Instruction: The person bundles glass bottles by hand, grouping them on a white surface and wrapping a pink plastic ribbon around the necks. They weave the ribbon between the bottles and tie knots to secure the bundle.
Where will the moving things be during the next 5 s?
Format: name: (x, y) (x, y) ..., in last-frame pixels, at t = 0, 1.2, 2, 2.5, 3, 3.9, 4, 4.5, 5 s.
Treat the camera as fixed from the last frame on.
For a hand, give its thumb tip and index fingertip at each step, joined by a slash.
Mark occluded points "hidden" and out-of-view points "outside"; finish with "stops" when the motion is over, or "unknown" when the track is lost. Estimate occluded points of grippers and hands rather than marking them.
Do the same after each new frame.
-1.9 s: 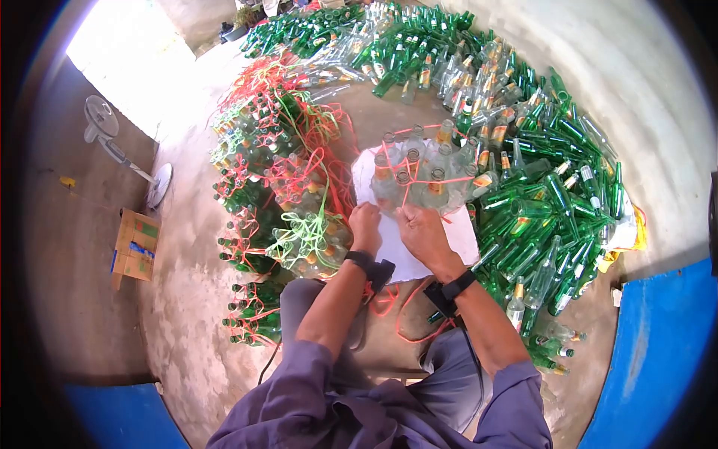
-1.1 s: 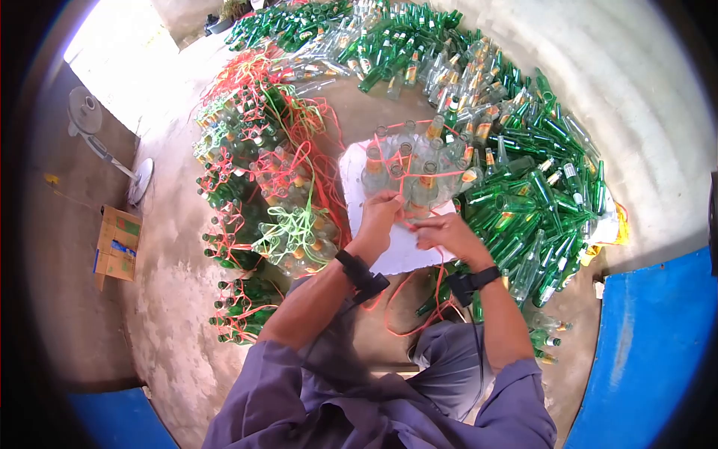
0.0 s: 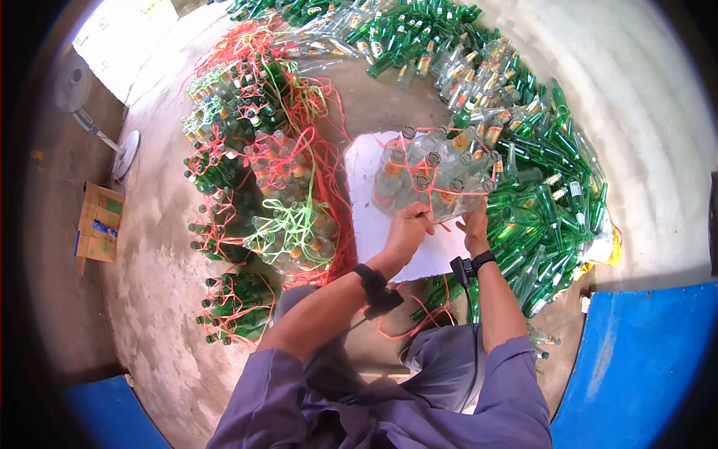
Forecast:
pink plastic ribbon: (432, 220) (431, 243) (429, 218) (438, 209) (445, 196) (451, 193) (450, 200) (450, 214) (447, 212)
left hand: (431, 214)/(435, 219) (432, 232)/(436, 235) (410, 222)/(414, 219) (429, 212)/(438, 185) (435, 206)/(442, 183) (438, 206)/(443, 184) (437, 205)/(445, 184) (438, 206)/(445, 183) (449, 212)/(463, 198)
right hand: (486, 198)/(471, 216) (461, 229)/(446, 243) (431, 216)/(423, 220) (440, 215)/(433, 219) (447, 193)/(448, 200) (459, 197)/(464, 197) (458, 210)/(462, 213) (450, 217)/(442, 225) (445, 209)/(433, 220)

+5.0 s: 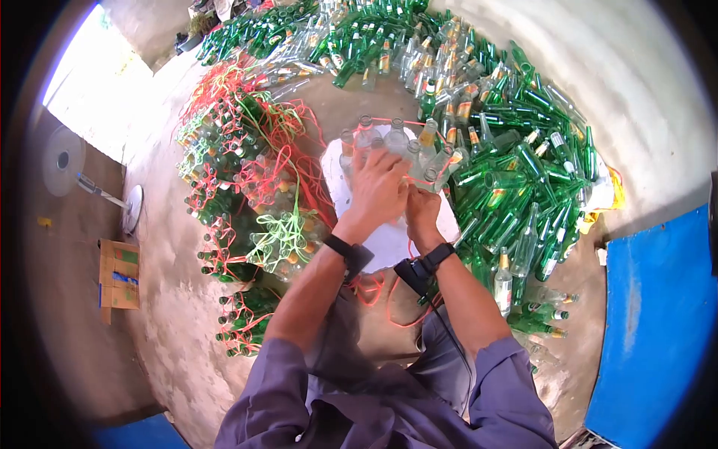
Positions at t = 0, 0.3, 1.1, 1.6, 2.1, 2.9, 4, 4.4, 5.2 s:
pink plastic ribbon: (412, 186) (416, 185) (407, 184) (406, 180) (406, 173) (403, 181) (414, 200) (414, 206) (409, 208)
left hand: (401, 182)/(410, 165) (402, 183)/(408, 182) (403, 175)/(402, 166) (396, 161)/(400, 153) (413, 133)/(418, 131) (404, 135)/(408, 140) (402, 174)/(417, 146) (404, 173)/(415, 147) (411, 205)/(409, 201)
right hand: (409, 184)/(401, 197) (406, 179)/(397, 198) (406, 182)/(393, 199) (405, 183)/(394, 198) (403, 181)/(395, 195) (407, 189)/(396, 202) (413, 203)/(408, 215) (413, 206)/(408, 217) (411, 217)/(412, 229)

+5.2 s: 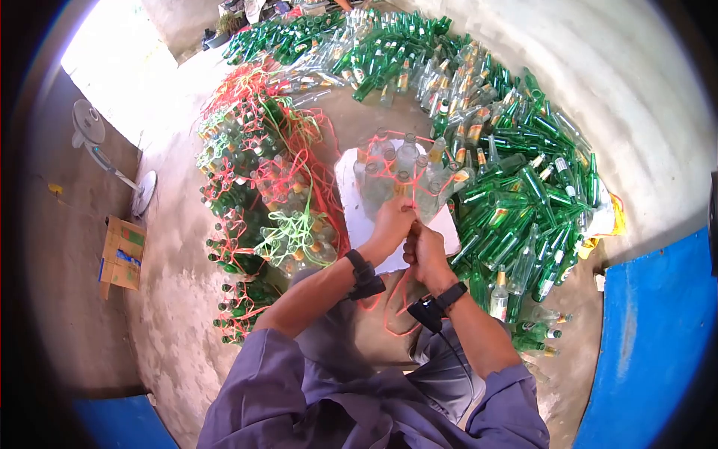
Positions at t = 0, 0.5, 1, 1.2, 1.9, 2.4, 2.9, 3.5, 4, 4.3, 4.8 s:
pink plastic ribbon: (413, 213) (412, 210) (414, 201) (420, 191) (417, 192) (421, 183) (439, 174) (447, 189) (445, 186) stops
left hand: (415, 211)/(413, 207) (407, 221)/(411, 220) (407, 222)/(409, 215) (401, 193)/(405, 177) (407, 182)/(415, 177) (407, 182)/(414, 178) (407, 184)/(413, 179) (408, 184)/(415, 177) (426, 180)/(433, 175) (428, 176)/(443, 174) (431, 179)/(449, 177)
right hand: (414, 221)/(414, 232) (418, 213)/(418, 220) (419, 194)/(412, 199) (419, 194)/(417, 201) (413, 197)/(414, 206) (425, 185)/(430, 191) (439, 177)/(444, 181) (448, 188)/(451, 190) (440, 189)/(438, 191) stops

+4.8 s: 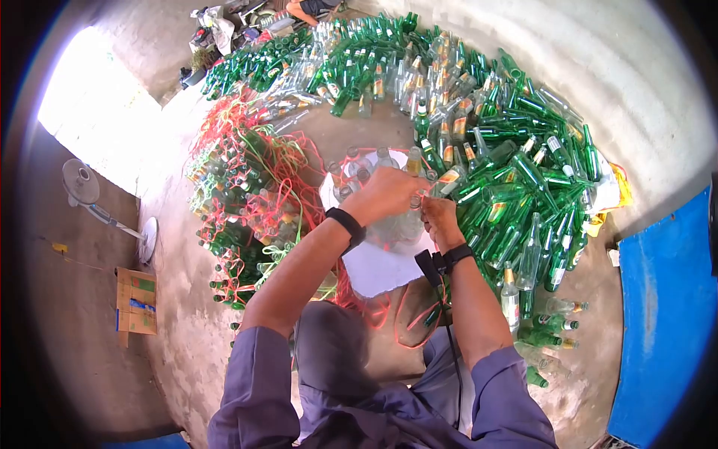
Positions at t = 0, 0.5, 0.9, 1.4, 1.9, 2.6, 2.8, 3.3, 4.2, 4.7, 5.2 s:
pink plastic ribbon: (425, 195) (422, 195) (421, 194) (421, 195) (424, 202) (425, 208) (426, 208) (432, 207) (429, 207) (429, 170) (434, 168)
left hand: (407, 194)/(427, 188) (396, 187)/(405, 177) (383, 171)/(390, 168) (389, 172)/(396, 171) (386, 177)/(394, 177) (417, 218)/(410, 183) (417, 215)/(409, 183) (414, 215)/(410, 182) (410, 208)/(409, 180) stops
right hand: (419, 196)/(424, 207) (422, 198)/(421, 208) (422, 198)/(421, 209) (423, 199)/(421, 209) (428, 203)/(429, 215) (425, 205)/(425, 219) (425, 207)/(427, 219) (434, 209)/(439, 218) (431, 209)/(437, 220) (431, 168)/(438, 169) (431, 168)/(430, 170)

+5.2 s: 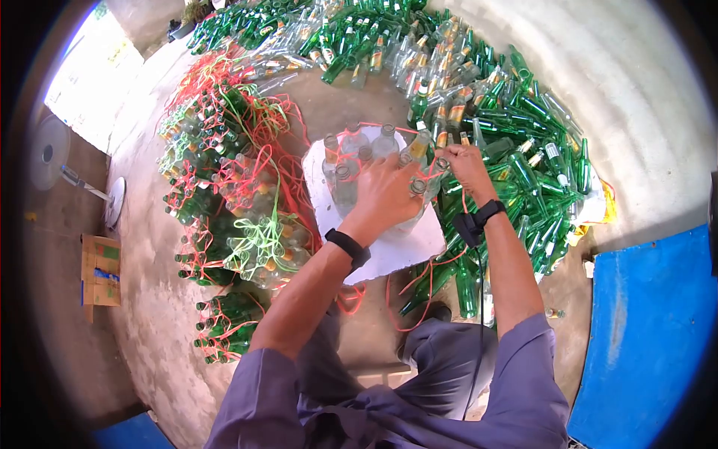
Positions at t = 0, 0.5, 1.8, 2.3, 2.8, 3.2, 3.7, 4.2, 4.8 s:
pink plastic ribbon: (441, 157) (443, 168) (413, 202) (416, 204) (426, 217) (429, 216) (420, 207) (418, 209) (391, 235)
left hand: (416, 197)/(418, 166) (396, 214)/(396, 174) (342, 186)/(331, 171) (377, 222)/(381, 213) (420, 240)/(433, 218) (427, 234)/(428, 224) (422, 227)/(425, 223) (427, 229)/(427, 228) (389, 246)/(389, 250)
right hand: (438, 156)/(436, 158) (438, 164)/(432, 160) (416, 194)/(412, 212) (417, 195)/(409, 205) (420, 216)/(416, 219) (427, 219)/(426, 226) (412, 196)/(420, 175) (399, 191)/(409, 182) (378, 199)/(404, 216)

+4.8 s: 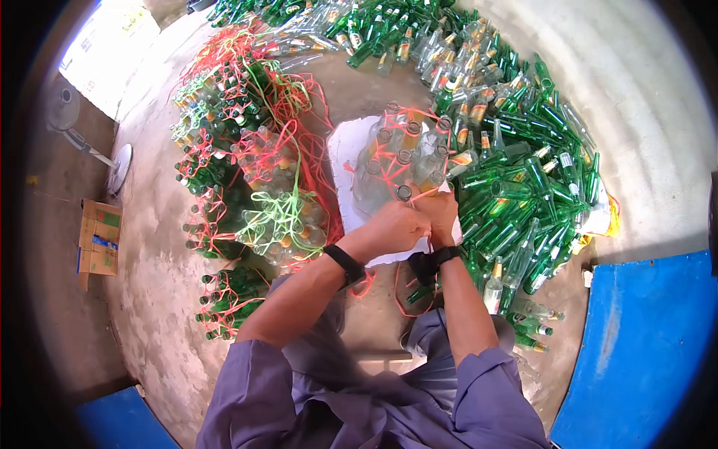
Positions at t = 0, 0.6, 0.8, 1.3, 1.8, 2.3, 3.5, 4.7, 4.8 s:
pink plastic ribbon: (424, 219) (414, 231) (417, 231) (413, 230) (412, 232) (411, 230) (406, 205) (426, 203) (423, 203)
left hand: (422, 229)/(420, 233) (407, 229)/(409, 230) (404, 227)/(407, 228) (403, 226)/(402, 229) (401, 226)/(400, 229) (402, 227)/(400, 230) (419, 249)/(422, 247) (388, 199)/(402, 181) (388, 199)/(402, 181)
right hand: (409, 185)/(430, 204) (399, 201)/(421, 221) (406, 207)/(426, 223) (426, 182)/(437, 169) (414, 176)/(421, 168) (417, 173)/(417, 171) (404, 207)/(399, 211) (430, 200)/(425, 207) (428, 202)/(423, 209)

